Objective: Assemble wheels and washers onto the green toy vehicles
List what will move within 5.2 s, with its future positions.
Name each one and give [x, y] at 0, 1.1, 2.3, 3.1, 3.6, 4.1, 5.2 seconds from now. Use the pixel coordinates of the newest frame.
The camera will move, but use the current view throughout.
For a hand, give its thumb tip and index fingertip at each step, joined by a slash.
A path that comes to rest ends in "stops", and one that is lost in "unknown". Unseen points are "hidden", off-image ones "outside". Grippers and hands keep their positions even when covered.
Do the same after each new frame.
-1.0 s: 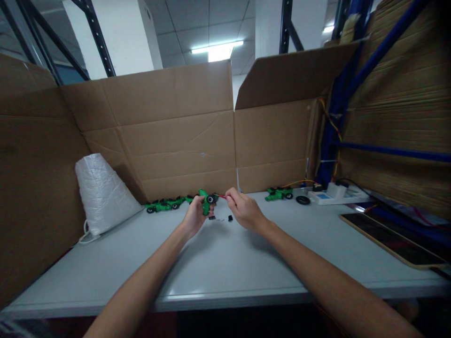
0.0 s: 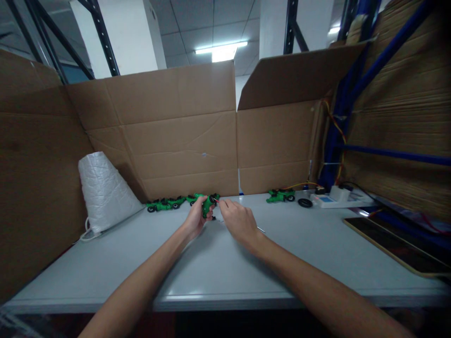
small red screwdriver: [221, 203] [223, 205] [224, 212] [224, 211] [224, 205] [223, 208] [225, 217]
black toy wheel: [214, 201] [217, 201] [217, 212] [217, 210] [216, 205] [217, 205] [217, 217]
left hand: [210, 198]/[210, 204] [215, 199]/[214, 207] [219, 203]/[212, 213] [219, 201]/[213, 215] [216, 197]/[213, 210] [216, 200]/[212, 213] [221, 208]/[212, 219]
right hand: [225, 209]/[222, 208] [227, 210]/[225, 209] [223, 213]/[230, 216] [224, 213]/[231, 218] [226, 207]/[230, 211] [225, 210]/[228, 213] [224, 217]/[232, 220]

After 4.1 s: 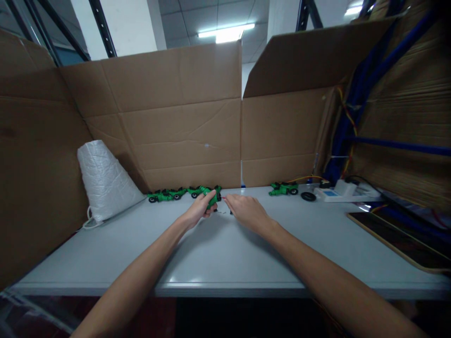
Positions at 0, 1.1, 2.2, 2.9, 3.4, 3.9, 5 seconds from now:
small red screwdriver: [225, 199] [226, 208] [228, 209] [225, 196] [226, 196] [227, 202] [226, 206]
black toy wheel: [218, 196] [218, 208] [219, 208] [216, 196] [218, 196] [220, 203] [221, 206]
left hand: [217, 190]/[213, 204] [223, 199]/[213, 209] [223, 199]/[215, 205] [216, 187]/[211, 200] [216, 187]/[212, 201] [224, 195]/[214, 206] [222, 198]/[216, 207]
right hand: [226, 201]/[229, 204] [225, 208]/[233, 211] [225, 210]/[234, 214] [225, 198]/[230, 203] [226, 197]/[232, 202] [224, 205]/[233, 206] [224, 208]/[229, 209]

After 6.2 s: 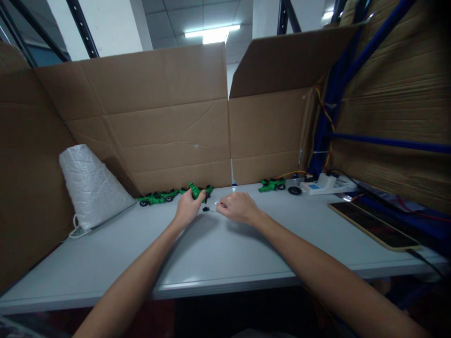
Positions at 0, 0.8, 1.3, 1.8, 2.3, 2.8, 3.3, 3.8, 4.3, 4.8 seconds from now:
green toy motorcycle: [197, 192] [201, 196] [203, 197] [204, 198] [205, 199] [206, 200] [205, 200] [205, 200] [203, 198] [201, 196]
black toy wheel: [204, 198] [209, 200] [210, 199] [213, 200] [213, 198] [212, 199] [212, 199] [213, 199] [214, 199] [227, 213]
left hand: [205, 191]/[198, 200] [209, 191]/[203, 203] [210, 191]/[206, 202] [212, 193]/[209, 205] [212, 193]/[212, 205] [212, 193]/[210, 205] [211, 191]/[211, 204] [211, 191]/[211, 204] [205, 188]/[206, 201] [204, 187]/[203, 199]
right hand: [220, 205]/[225, 208] [221, 208]/[232, 212] [219, 209]/[231, 215] [217, 198]/[220, 205] [214, 199]/[215, 199] [213, 200]/[212, 198] [214, 199]/[214, 195] [214, 200]/[214, 195] [213, 201]/[214, 200] [222, 218]/[227, 215]

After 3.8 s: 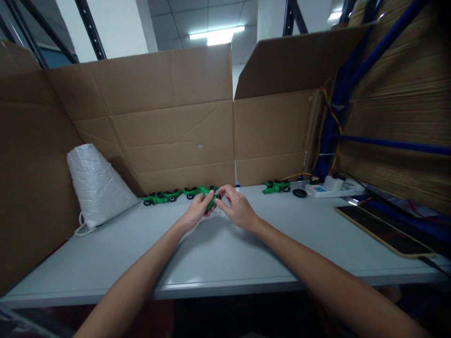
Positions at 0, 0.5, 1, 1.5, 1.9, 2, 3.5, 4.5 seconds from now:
small red screwdriver: hidden hidden [230, 211] [226, 212] [225, 212] [226, 213] [217, 199] [218, 204]
black toy wheel: [217, 199] [218, 200] [231, 214] [227, 218] [225, 216] [226, 215] [224, 222] [224, 222]
left hand: [215, 192]/[215, 204] [209, 188]/[210, 201] [208, 187]/[207, 199] [209, 187]/[207, 200] [209, 188]/[207, 200] [208, 187]/[206, 199] [207, 188]/[208, 202] [215, 195]/[212, 206]
right hand: [218, 200]/[218, 196] [217, 202]/[218, 201] [226, 218]/[230, 216] [225, 226]/[225, 218] [224, 224]/[221, 220] [221, 223]/[222, 221] [217, 202]/[216, 203] [214, 206]/[218, 212]

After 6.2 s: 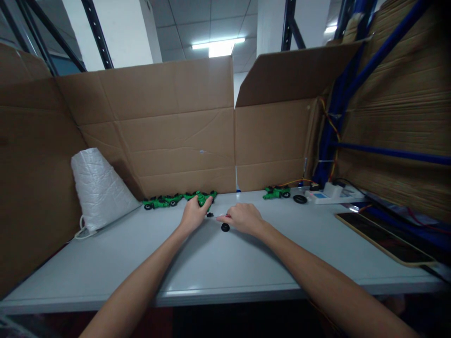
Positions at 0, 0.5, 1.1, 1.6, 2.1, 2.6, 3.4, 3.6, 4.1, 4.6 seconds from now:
green toy motorcycle: [203, 200] [202, 200] [201, 197] [200, 198] [197, 196] [206, 197] [216, 208] [215, 207] [212, 199] [208, 202]
small red screwdriver: [225, 216] [227, 211] [227, 216] [226, 221] [229, 211] [236, 205] [247, 223] [244, 221] hidden hidden
left hand: [212, 198]/[206, 209] [211, 197]/[206, 208] [208, 193]/[204, 201] [208, 193]/[204, 202] [205, 192]/[202, 199] [212, 199]/[206, 203] [221, 209]/[214, 207] [221, 208]/[214, 204] [215, 202]/[206, 192] [211, 196]/[209, 193]
right hand: [217, 218]/[231, 220] [218, 211]/[231, 217] [222, 223]/[224, 223] [222, 227]/[228, 229] [226, 213]/[230, 216] [237, 208]/[237, 210] [226, 196]/[223, 197] [226, 196]/[226, 199] [228, 199]/[228, 204] [221, 215]/[223, 217]

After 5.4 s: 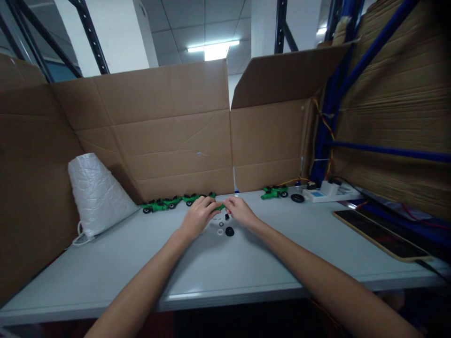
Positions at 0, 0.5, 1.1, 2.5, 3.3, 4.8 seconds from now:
green toy motorcycle: [217, 207] [220, 208] [220, 207] [206, 200] [209, 210] [196, 234]
left hand: [220, 213]/[225, 206] [221, 213]/[225, 207] [221, 213]/[225, 206] [205, 196]/[203, 194] [208, 203]/[205, 206] [197, 222]/[188, 223]
right hand: [221, 200]/[225, 208] [225, 203]/[226, 208] [226, 201]/[227, 208] [220, 203]/[219, 203] [220, 209]/[218, 207] [220, 217]/[216, 219]

